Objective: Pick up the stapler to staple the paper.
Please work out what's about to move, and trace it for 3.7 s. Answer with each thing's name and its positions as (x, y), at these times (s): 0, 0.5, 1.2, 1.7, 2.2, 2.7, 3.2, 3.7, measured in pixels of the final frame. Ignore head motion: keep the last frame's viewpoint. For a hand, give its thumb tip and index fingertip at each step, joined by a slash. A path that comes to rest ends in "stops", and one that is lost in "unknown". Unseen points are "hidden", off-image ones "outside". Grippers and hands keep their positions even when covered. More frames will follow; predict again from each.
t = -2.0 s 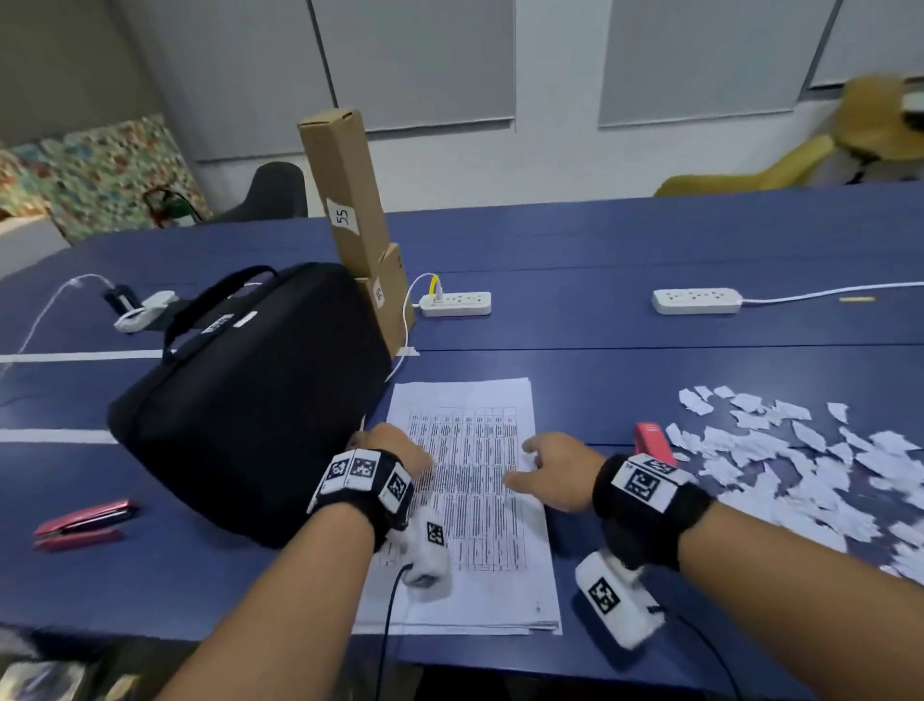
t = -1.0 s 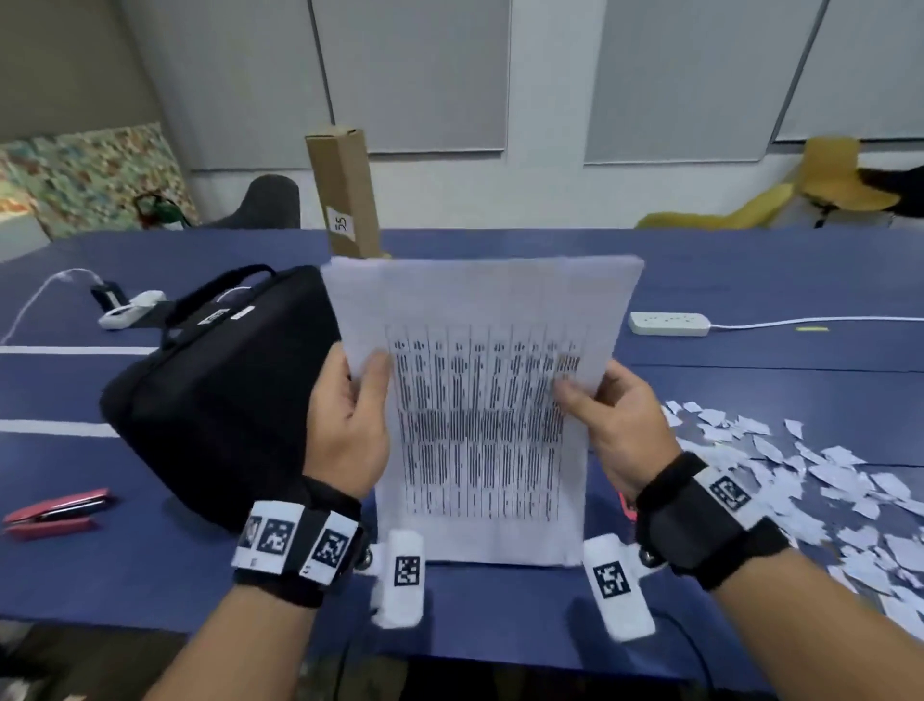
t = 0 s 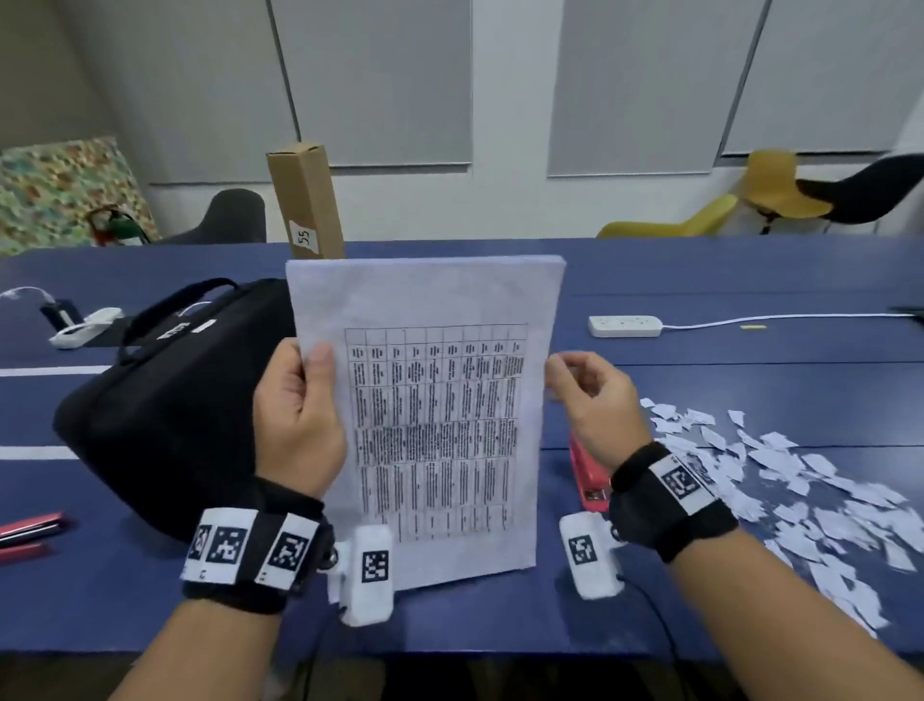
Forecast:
stack of printed paper: (430, 422) (416, 422) (498, 496) (507, 506) (519, 495) (489, 544) (495, 550) (443, 513)
red stapler: (589, 474) (583, 439) (598, 305) (583, 294) (579, 308) (580, 315) (583, 315) (571, 395)
left hand: (320, 341)/(337, 371) (325, 346)/(339, 376) (449, 405)/(449, 438) (455, 403)/(448, 444) (484, 403)/(473, 440) (487, 407)/(482, 441) (495, 412)/(490, 437) (385, 400)/(372, 426)
right hand: (546, 362)/(546, 363) (576, 441)/(590, 462) (612, 303)/(618, 249) (571, 308)/(603, 254) (564, 232)/(576, 257) (604, 237)/(582, 293) (609, 235)/(572, 287) (559, 330)/(561, 369)

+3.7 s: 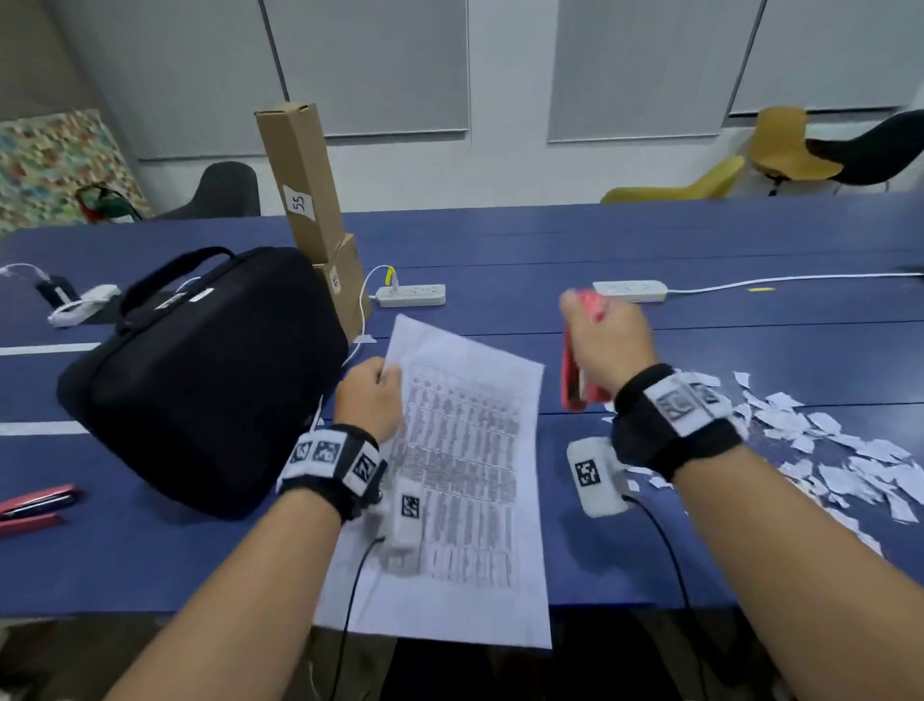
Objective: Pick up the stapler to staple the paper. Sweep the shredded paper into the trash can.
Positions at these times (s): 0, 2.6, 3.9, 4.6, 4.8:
stack of printed paper: (450, 474) (473, 467) stops
red stapler: (577, 354) (565, 443) stops
shredded paper scraps: (808, 448) (808, 448) (785, 460) (779, 449) (773, 446)
white trash can: hidden outside (874, 695) (842, 690) (828, 684)
left hand: (388, 367)/(377, 391) (763, 581)/(752, 508) (878, 631)/(872, 561) (866, 572)/(870, 524) (758, 529)/(715, 481)
right hand: (564, 289)/(567, 330) outside outside outside outside

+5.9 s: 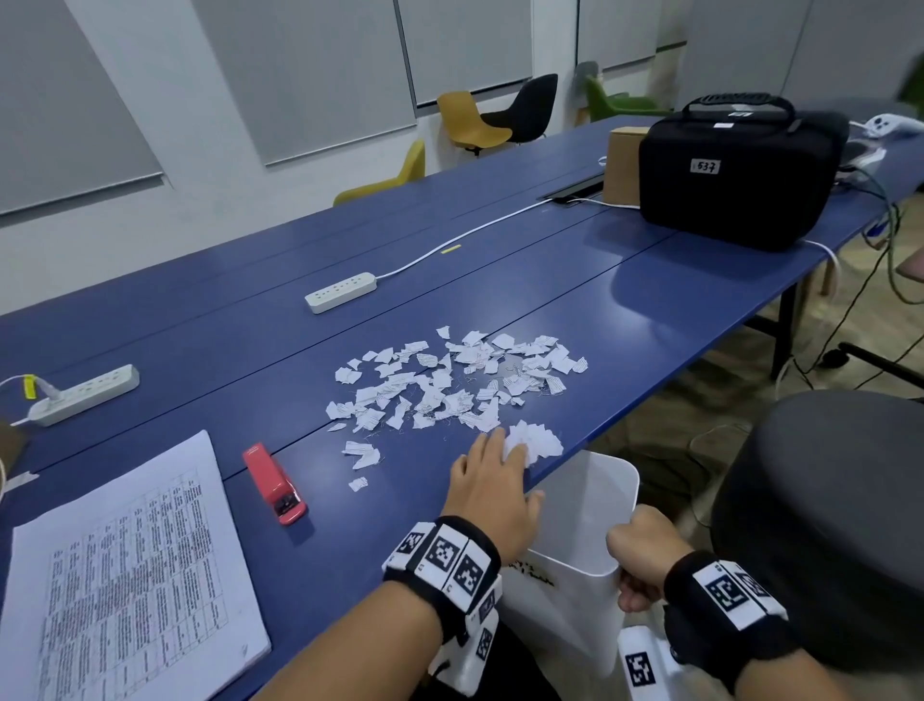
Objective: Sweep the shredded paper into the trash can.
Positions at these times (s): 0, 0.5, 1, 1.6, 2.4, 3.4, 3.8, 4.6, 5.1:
shredded paper scraps: (450, 384) (448, 382) (452, 381) (454, 382) (461, 383) (464, 371) (462, 370) (457, 367) (448, 366)
white trash can: (572, 556) (578, 559) (548, 558) (558, 558) (564, 553) (598, 543) (591, 536) (608, 523) (611, 529)
left hand: (537, 487)/(524, 437) (557, 504)/(561, 469) (437, 489)/(404, 444) (524, 467)/(532, 436) (533, 502)/(535, 461) (592, 500)/(594, 450) (573, 430)/(567, 384) (598, 458)/(598, 414) (606, 469)/(617, 416)
right hand: (624, 548)/(611, 545) (628, 546)/(617, 542) (610, 561)/(590, 551) (620, 561)/(598, 556) (603, 542)/(585, 537) (647, 530)/(633, 533) (650, 528)/(644, 534) (661, 515)/(652, 515) (661, 518)/(649, 521)

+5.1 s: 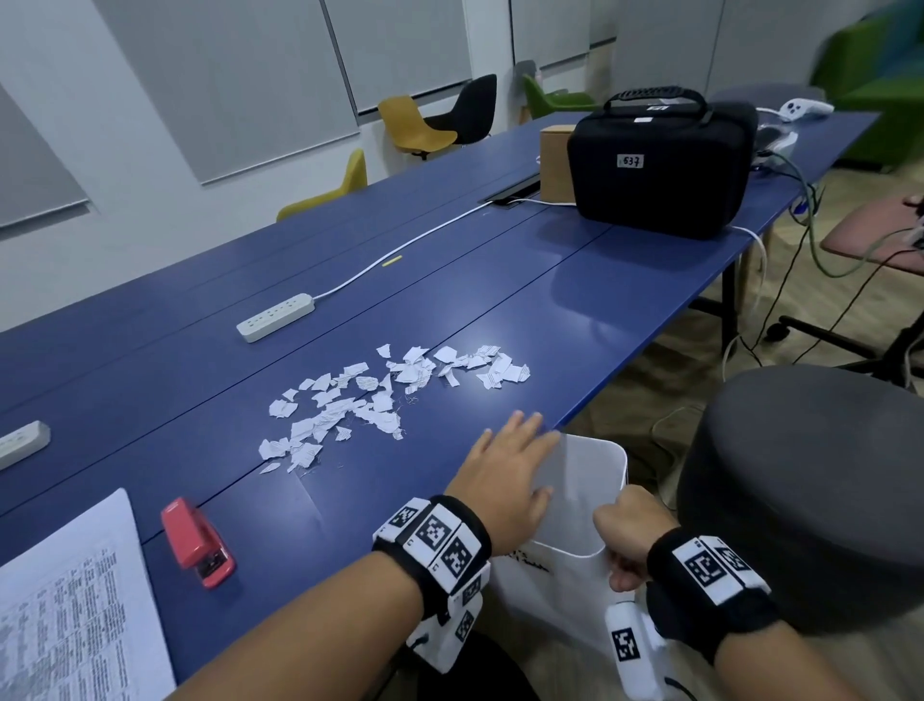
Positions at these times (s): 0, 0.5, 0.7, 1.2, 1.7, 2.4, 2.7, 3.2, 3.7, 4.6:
shredded paper scraps: (378, 395) (378, 395) (380, 380) (396, 395) (386, 386) (397, 378) (388, 385) (390, 382) (407, 376) (416, 375)
white trash can: (563, 542) (562, 542) (551, 542) (529, 560) (551, 571) (519, 565) (533, 574) (518, 567) stops
left hand: (548, 484)/(556, 426) (569, 483)/(571, 441) (432, 413)/(416, 378) (458, 490)/(437, 445) (535, 542)/(546, 506) (368, 472)/(334, 438) (495, 547)/(475, 477) (449, 449)/(446, 407) (337, 427)/(317, 400) (467, 473)/(474, 443)
right hand: (611, 525)/(601, 528) (615, 525)/(604, 530) (621, 528)/(612, 535) (593, 543)/(583, 547) (590, 549)/(582, 557) (582, 555)/(575, 560) (576, 558)/(565, 560) stops

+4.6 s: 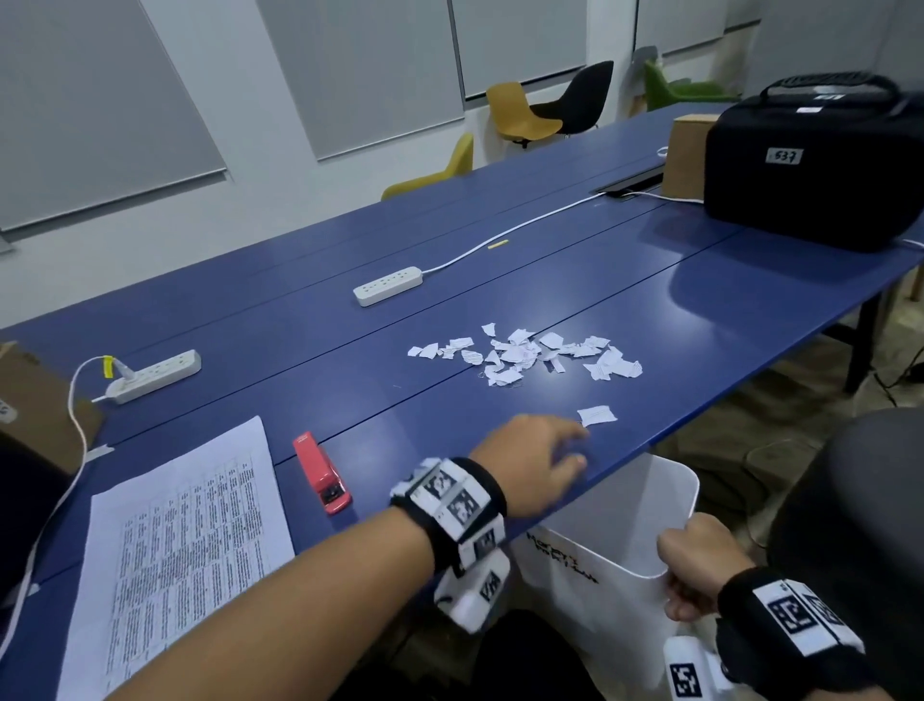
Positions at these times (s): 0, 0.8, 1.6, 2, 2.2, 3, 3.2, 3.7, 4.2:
shredded paper scraps: (523, 356) (523, 356) (523, 356) (529, 349) (533, 354) (532, 350) (532, 350) (532, 350) (557, 350)
white trash can: (606, 561) (630, 564) (660, 562) (618, 550) (620, 550) (624, 549) (623, 552) (649, 565) (644, 536)
left hand: (581, 457)/(587, 429) (619, 530)/(612, 460) (673, 563)/(676, 489) (537, 396)/(521, 355) (555, 422)/(542, 386) (517, 392)/(487, 352) (533, 411)/(510, 373) (687, 516)/(684, 453) (568, 387)/(551, 364)
right hand: (676, 560)/(666, 566) (682, 553)/(662, 552) (693, 548)/(675, 553) (698, 548)/(678, 547) (702, 548)/(684, 545) (709, 549)/(698, 550) (707, 551)/(698, 550) (715, 550)/(700, 552) (702, 532)/(703, 527)

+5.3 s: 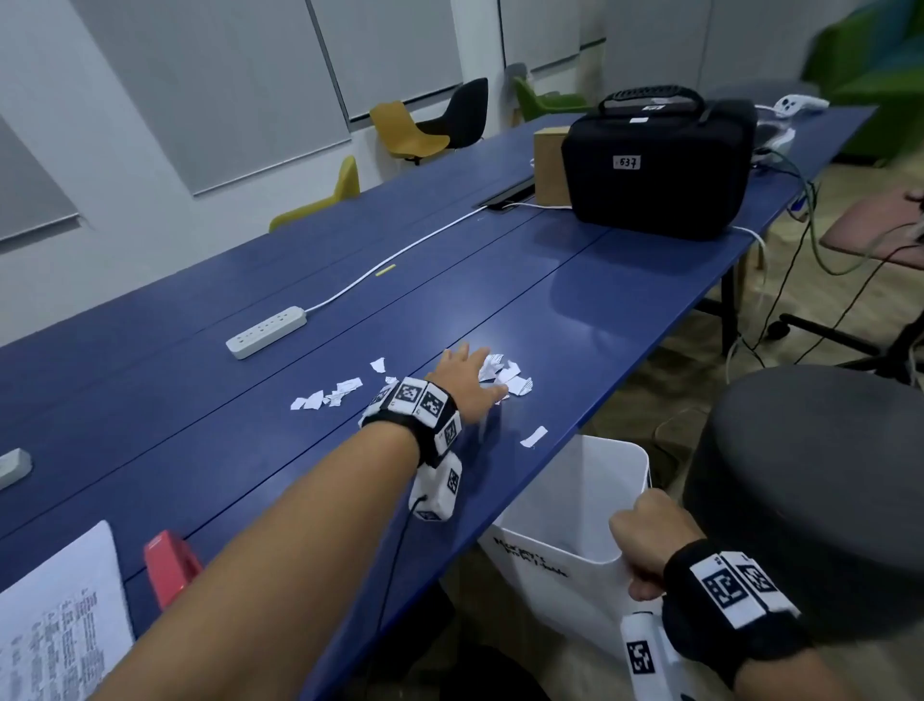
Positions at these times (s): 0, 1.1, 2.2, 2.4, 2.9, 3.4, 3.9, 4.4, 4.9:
shredded paper scraps: (498, 376) (338, 390) (338, 390) (338, 390) (347, 386) (476, 440) (520, 447) (520, 447) (563, 439)
white trash can: (566, 546) (569, 548) (585, 542) (609, 544) (573, 552) (567, 560) (567, 560) (570, 552) (600, 557)
left hand: (503, 389)/(486, 355) (471, 397)/(441, 371) (571, 458)/(566, 426) (620, 558)/(623, 511) (353, 405)/(326, 386) (508, 513)/(498, 451) (521, 445)/(524, 423) (426, 394)/(410, 365) (593, 550)/(589, 479)
right hand: (626, 532)/(627, 527) (644, 536)/(633, 533) (660, 536)/(651, 541) (655, 539)/(641, 548) (633, 547)/(628, 555) (636, 551)/(629, 556) (637, 550)/(630, 548) (641, 540)/(627, 535) (640, 546)/(627, 535)

